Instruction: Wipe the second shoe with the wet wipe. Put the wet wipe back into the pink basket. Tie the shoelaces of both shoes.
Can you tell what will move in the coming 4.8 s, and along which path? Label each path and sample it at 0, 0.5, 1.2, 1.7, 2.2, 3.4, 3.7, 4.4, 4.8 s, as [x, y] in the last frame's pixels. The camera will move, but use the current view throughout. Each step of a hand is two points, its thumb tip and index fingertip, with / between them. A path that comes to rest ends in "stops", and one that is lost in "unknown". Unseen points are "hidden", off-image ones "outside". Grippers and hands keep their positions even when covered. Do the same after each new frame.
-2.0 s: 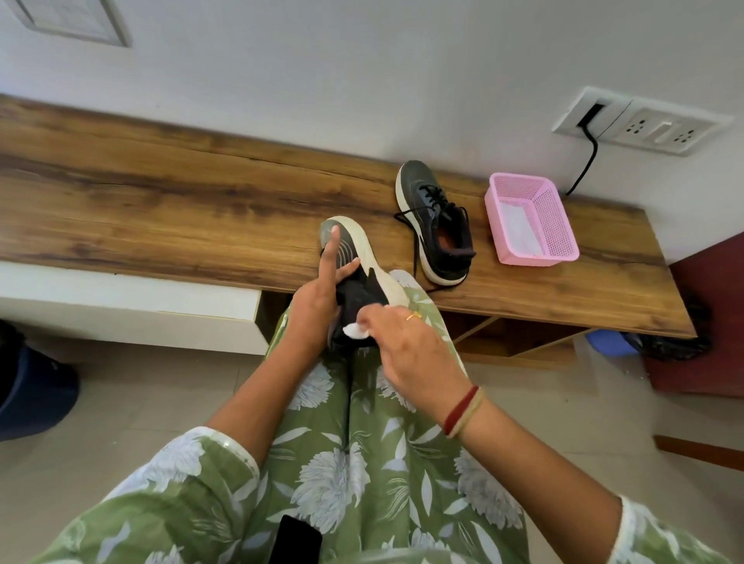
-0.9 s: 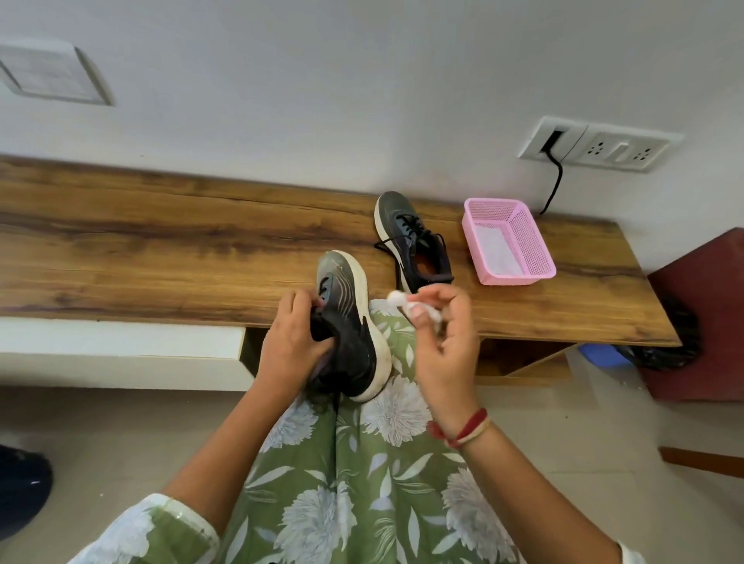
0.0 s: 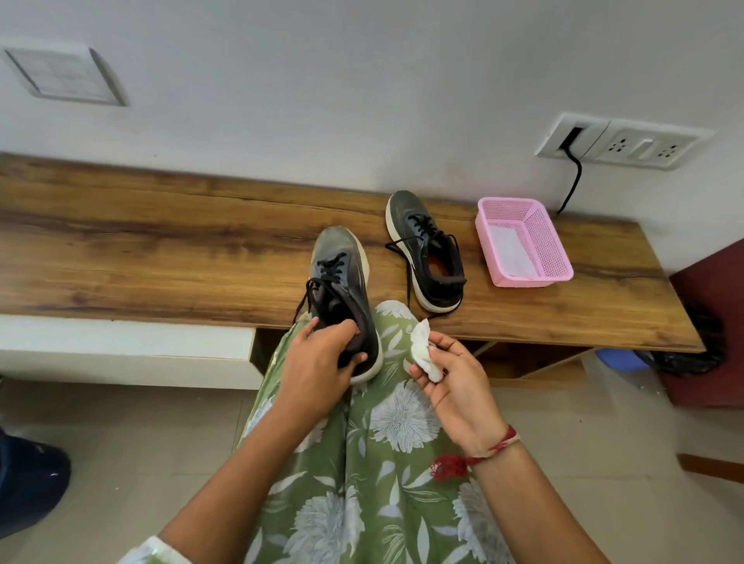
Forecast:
grey and black sneaker: [342, 300] [333, 263] [341, 253] stops
crumpled white wet wipe: [424, 350] [485, 295] [481, 290] [485, 296] stops
left hand: [359, 354]/[350, 348] [344, 309]/[345, 301] [346, 313]/[346, 295] [342, 276]/[311, 246] [327, 264]/[304, 246] [340, 257]/[322, 268] [335, 266]/[317, 268] [322, 257]/[306, 241] [328, 262]/[317, 246]
right hand: [425, 349]/[421, 335] [475, 297]/[483, 292] [488, 288]/[496, 289] [345, 277]/[363, 231] [364, 265]/[367, 251] [359, 258]/[361, 244] [355, 264]/[357, 247] [349, 256]/[351, 244] [351, 262]/[355, 247]

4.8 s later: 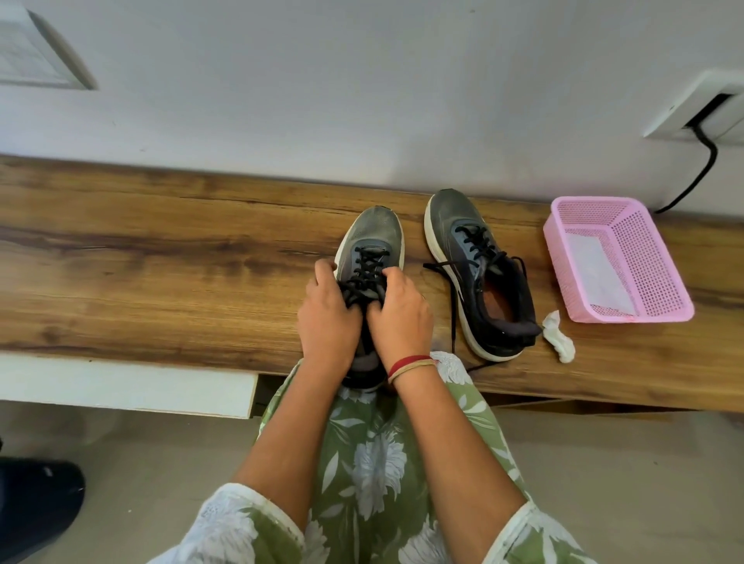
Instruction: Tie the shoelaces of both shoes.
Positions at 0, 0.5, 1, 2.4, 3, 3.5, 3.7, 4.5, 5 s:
grey and black sneaker: [367, 288] [364, 295] [362, 300] [358, 310] [354, 330] [355, 335] [359, 340] [377, 348] [381, 375]
left hand: [347, 296]/[333, 276] [353, 304]/[342, 276] [349, 278]/[330, 289] [399, 112]/[375, 120] [319, 82]/outside [418, 226]/[410, 217] [421, 116]/[420, 135] outside outside
right hand: [378, 296]/[383, 274] [370, 298]/[380, 258] [365, 299]/[367, 270] [352, 278]/[350, 289] [356, 190]/[352, 200] [358, 66]/[337, 80] outside/[355, 8] outside outside

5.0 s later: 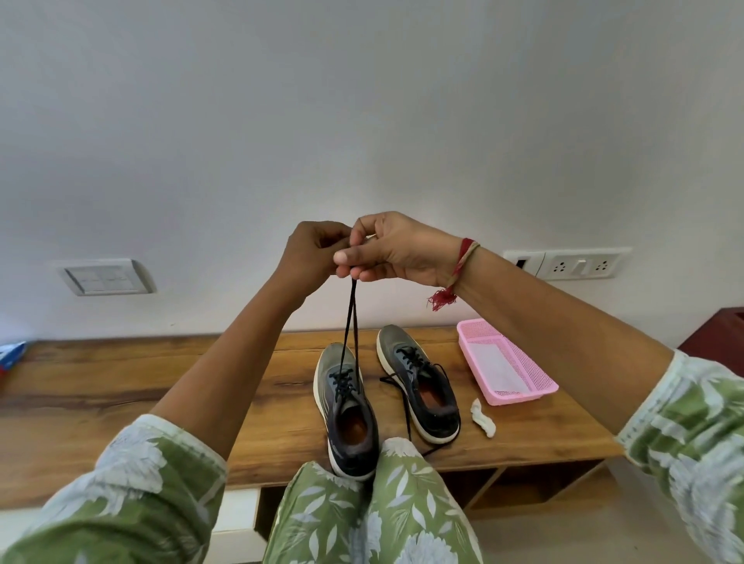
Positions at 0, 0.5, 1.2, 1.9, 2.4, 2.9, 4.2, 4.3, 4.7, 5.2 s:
left hand: [357, 247]/[360, 255] [336, 240]/[339, 243] [350, 249]/[353, 245] [351, 243]/[348, 235] [353, 234]/[349, 230] [351, 278]/[347, 302] [355, 296]/[358, 296] [340, 290]/[343, 291] [289, 296]/[290, 292] [314, 369]/[312, 360]
right hand: [338, 258]/[352, 244] [357, 246]/[354, 235] [366, 244]/[364, 235] [349, 270]/[346, 251] [348, 249]/[334, 261] [366, 262]/[345, 260] [372, 288]/[368, 282] [379, 280]/[377, 278] [396, 280]/[392, 288] [372, 355]/[369, 332]

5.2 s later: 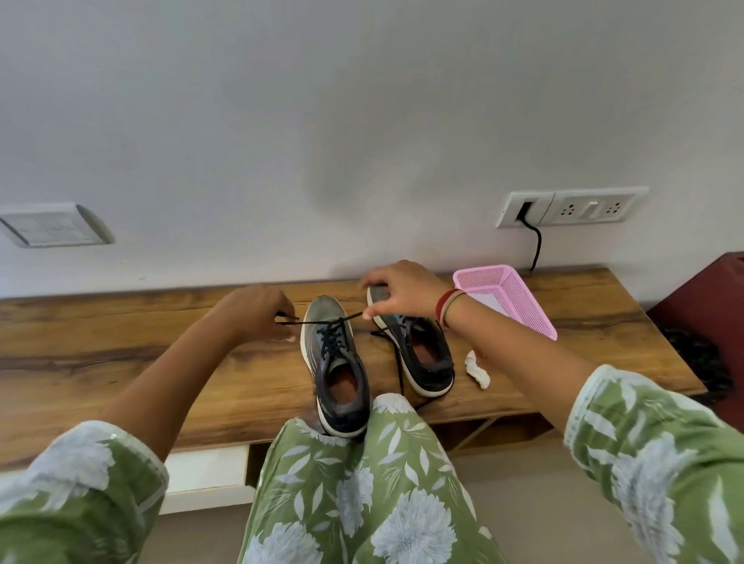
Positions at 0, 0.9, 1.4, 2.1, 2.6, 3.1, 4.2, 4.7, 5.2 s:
left hand: [298, 327]/[295, 317] [341, 323]/[328, 333] [328, 349]/[322, 344] [298, 343]/[278, 355] [336, 365]/[315, 346] [332, 366]/[319, 371] [319, 335]/[329, 342] [334, 349]/[337, 337] [349, 354]/[340, 343]
right hand: [362, 312]/[358, 286] [347, 312]/[356, 312] [374, 334]/[372, 337] [351, 363]/[351, 337] [342, 358]/[354, 348] [349, 360]/[364, 368] [374, 326]/[363, 337] [353, 340]/[349, 333] [347, 349]/[341, 343]

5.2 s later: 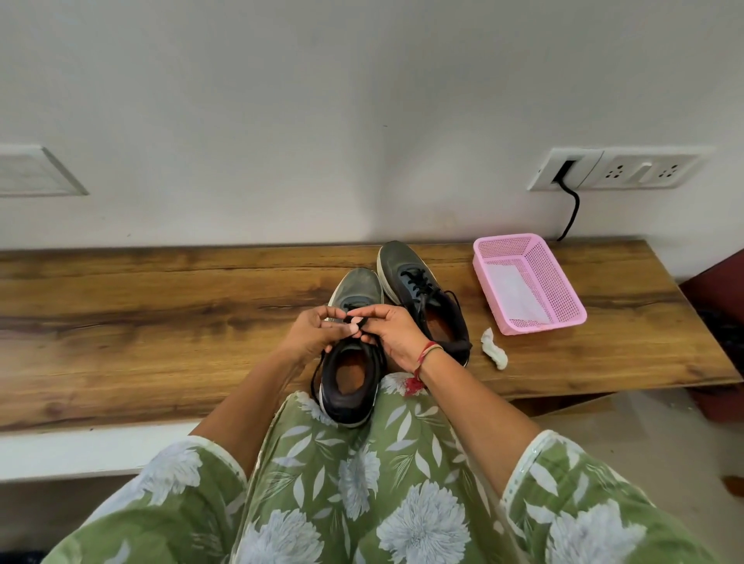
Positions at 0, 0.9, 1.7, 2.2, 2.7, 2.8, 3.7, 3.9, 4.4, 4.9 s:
grey and black sneaker: [352, 347] [346, 345] [344, 346] [344, 344] [348, 346] [348, 347] [352, 347] [351, 346] [322, 331] [317, 332]
left hand: [355, 330]/[346, 318] [348, 329]/[350, 313] [331, 318]/[345, 320] [335, 322]/[345, 318] [325, 325]/[332, 326] [321, 325]/[326, 327] [358, 372]/[335, 316] [339, 357]/[324, 326] [299, 340]/[294, 324] [327, 328]/[316, 287]
right hand: [354, 324]/[347, 317] [358, 326]/[350, 324] [358, 334]/[358, 331] [350, 327]/[357, 328] [371, 325]/[385, 334] [372, 323]/[387, 332] [351, 369]/[376, 342] [364, 358]/[380, 344] [340, 342]/[350, 329] [447, 334]/[453, 326]

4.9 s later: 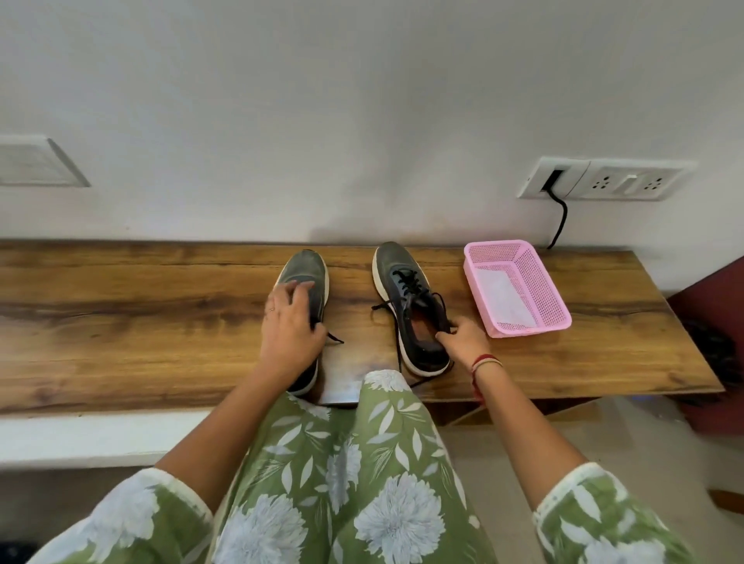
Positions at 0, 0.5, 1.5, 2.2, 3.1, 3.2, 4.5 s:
grey and black sneaker: [301, 316] [307, 340] stops
grey and black sneaker: [413, 309] [401, 321] [400, 323] [410, 334] [414, 338] [413, 339] [399, 323]
left hand: [317, 322]/[307, 282] [381, 321]/[386, 329] [339, 297]/[351, 292] [362, 189]/[387, 196] [443, 186]/[460, 201] [443, 189]/[460, 201] [424, 177]/[443, 193]
right hand: [435, 333]/[441, 327] [415, 345]/[429, 317] [458, 292]/[443, 292] [482, 201]/[484, 187] [461, 205]/[466, 206] [423, 236]/[427, 237] [390, 324]/[375, 307]

